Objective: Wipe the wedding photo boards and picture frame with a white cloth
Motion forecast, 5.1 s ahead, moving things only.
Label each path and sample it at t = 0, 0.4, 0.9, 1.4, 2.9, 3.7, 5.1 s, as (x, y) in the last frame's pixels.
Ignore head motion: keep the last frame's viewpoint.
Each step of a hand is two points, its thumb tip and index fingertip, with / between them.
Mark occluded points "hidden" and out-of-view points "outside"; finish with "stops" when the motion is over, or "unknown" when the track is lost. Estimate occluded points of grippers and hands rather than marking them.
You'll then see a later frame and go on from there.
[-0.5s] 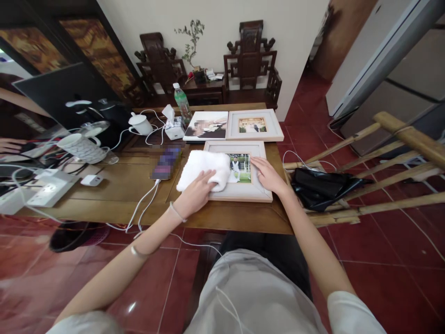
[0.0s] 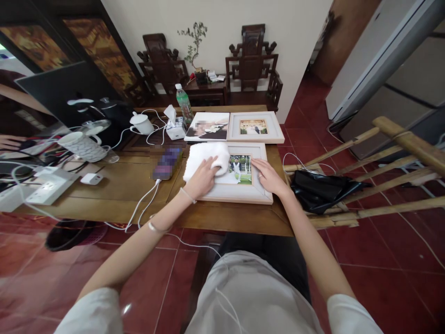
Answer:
white cloth: (207, 161) (206, 168) (211, 167) (213, 167) (232, 184) (241, 148) (217, 162)
left hand: (209, 176)/(219, 169) (208, 187)/(221, 183) (219, 183)/(229, 176) (218, 183)/(229, 179) (239, 201)/(246, 200) (245, 155)/(253, 157) (221, 176)/(236, 170)

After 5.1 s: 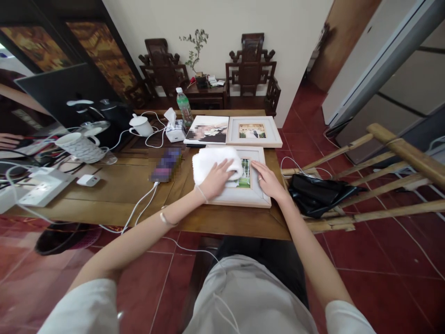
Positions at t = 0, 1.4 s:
white cloth: (216, 165) (250, 151)
left hand: (220, 179)/(234, 173) (257, 162)/(261, 163)

